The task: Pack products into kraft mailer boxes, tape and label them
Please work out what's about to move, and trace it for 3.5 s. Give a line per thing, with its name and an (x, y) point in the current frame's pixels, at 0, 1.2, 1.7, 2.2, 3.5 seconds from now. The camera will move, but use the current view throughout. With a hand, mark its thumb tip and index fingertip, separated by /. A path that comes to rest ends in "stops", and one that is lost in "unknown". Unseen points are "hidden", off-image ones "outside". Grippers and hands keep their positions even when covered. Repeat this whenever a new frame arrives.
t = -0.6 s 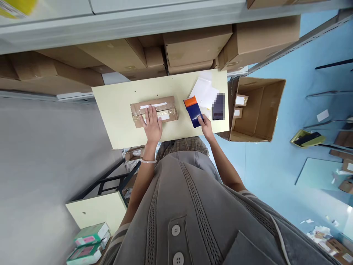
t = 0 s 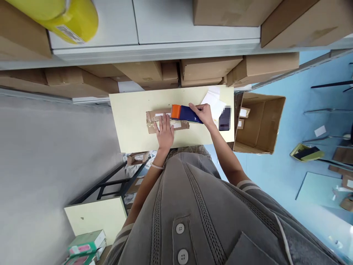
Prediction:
orange and blue tape dispenser: (186, 113) (183, 115) (184, 115) (181, 117) (169, 121)
left hand: (173, 126)/(169, 115) (174, 119)/(173, 116) (172, 118)/(171, 118) (159, 118)/(158, 117) (144, 117)/(145, 111)
right hand: (190, 103)/(202, 113) (185, 105)/(198, 114) (186, 106)/(199, 114) (183, 108)/(194, 118) (169, 111)/(178, 120)

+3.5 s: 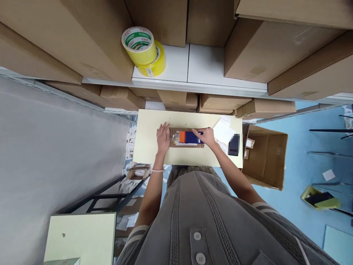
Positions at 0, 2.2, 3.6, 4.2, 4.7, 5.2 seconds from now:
orange and blue tape dispenser: (191, 137) (211, 146) (214, 151) stops
left hand: (170, 131)/(171, 126) (177, 131)/(177, 131) (173, 126)/(174, 132) (173, 126)/(175, 131) (173, 125)/(174, 130) (171, 126)/(169, 129)
right hand: (193, 129)/(196, 138) (220, 142)/(221, 148) (202, 128)/(198, 131) (202, 128)/(199, 132) (204, 129)/(204, 134) (205, 130)/(205, 132)

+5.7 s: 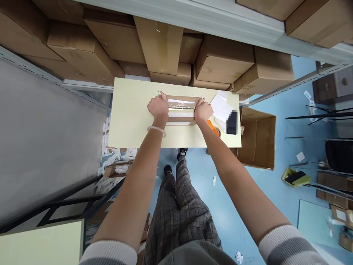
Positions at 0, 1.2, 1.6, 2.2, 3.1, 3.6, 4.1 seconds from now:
kraft mailer box: (181, 110) (182, 109) (182, 109) (181, 109) (181, 108) (181, 110) (182, 124)
left hand: (161, 93)/(160, 103) (160, 91)/(159, 99) (162, 92)/(159, 97) (160, 93)/(162, 104) (160, 93)/(162, 106) (160, 95)/(163, 107) (162, 120)/(166, 119)

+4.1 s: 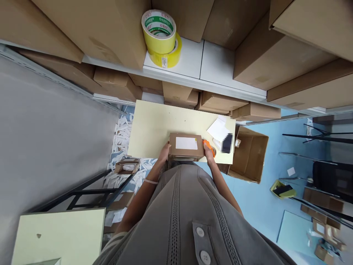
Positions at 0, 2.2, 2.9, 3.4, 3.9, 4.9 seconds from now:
kraft mailer box: (186, 146) (185, 135) (185, 135) (184, 135) (182, 141) (182, 139)
left hand: (172, 143)/(174, 140) (175, 126)/(167, 124) (175, 125)/(173, 128) (166, 121)/(169, 127) (165, 130)/(167, 132) (166, 126)/(170, 131)
right hand: (203, 143)/(199, 145) (200, 132)/(199, 133) (201, 132)/(198, 134) (206, 133)/(200, 136) (200, 136)/(196, 138) (203, 134)/(196, 137)

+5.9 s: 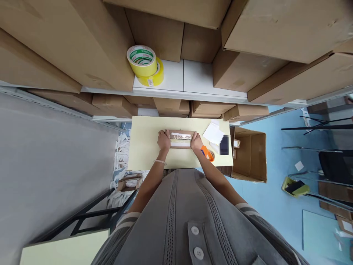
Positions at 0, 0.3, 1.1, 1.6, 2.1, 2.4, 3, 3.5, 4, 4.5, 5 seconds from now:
kraft mailer box: (180, 139) (180, 140) (179, 152) (178, 143) stops
white adhesive label: (217, 137) (217, 137) (217, 137) (217, 137) (217, 137) (218, 138) (225, 147) (221, 147) (211, 136) (202, 130) (185, 123)
label backing paper: hidden hidden hidden hidden hidden hidden hidden hidden (210, 146) (210, 146) (222, 147)
right hand: (196, 133)/(193, 136) (195, 133)/(193, 136) (194, 145)/(191, 148) (195, 142)/(195, 140) (217, 146)/(217, 148) (215, 146)/(215, 148) (225, 148)/(223, 146) (221, 149)/(218, 146) (220, 148)/(217, 144) (224, 148)/(221, 145) (230, 148)/(227, 149)

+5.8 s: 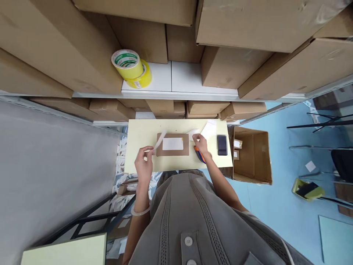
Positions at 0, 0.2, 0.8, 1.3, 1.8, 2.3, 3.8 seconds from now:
white adhesive label: (159, 141) (177, 147) (175, 151) (175, 145) (172, 144) (171, 145) (174, 148)
left hand: (152, 150)/(152, 149) (164, 155)/(164, 152) (164, 156)/(165, 153) (160, 151)/(163, 152) (164, 152)/(163, 148) (166, 152)/(164, 145) (171, 152)/(168, 151)
right hand: (193, 136)/(192, 136) (190, 136)/(183, 145) (182, 148)/(183, 150) (182, 140)/(184, 141) (179, 141)/(180, 143) (173, 154)/(171, 156) (184, 150)/(184, 149)

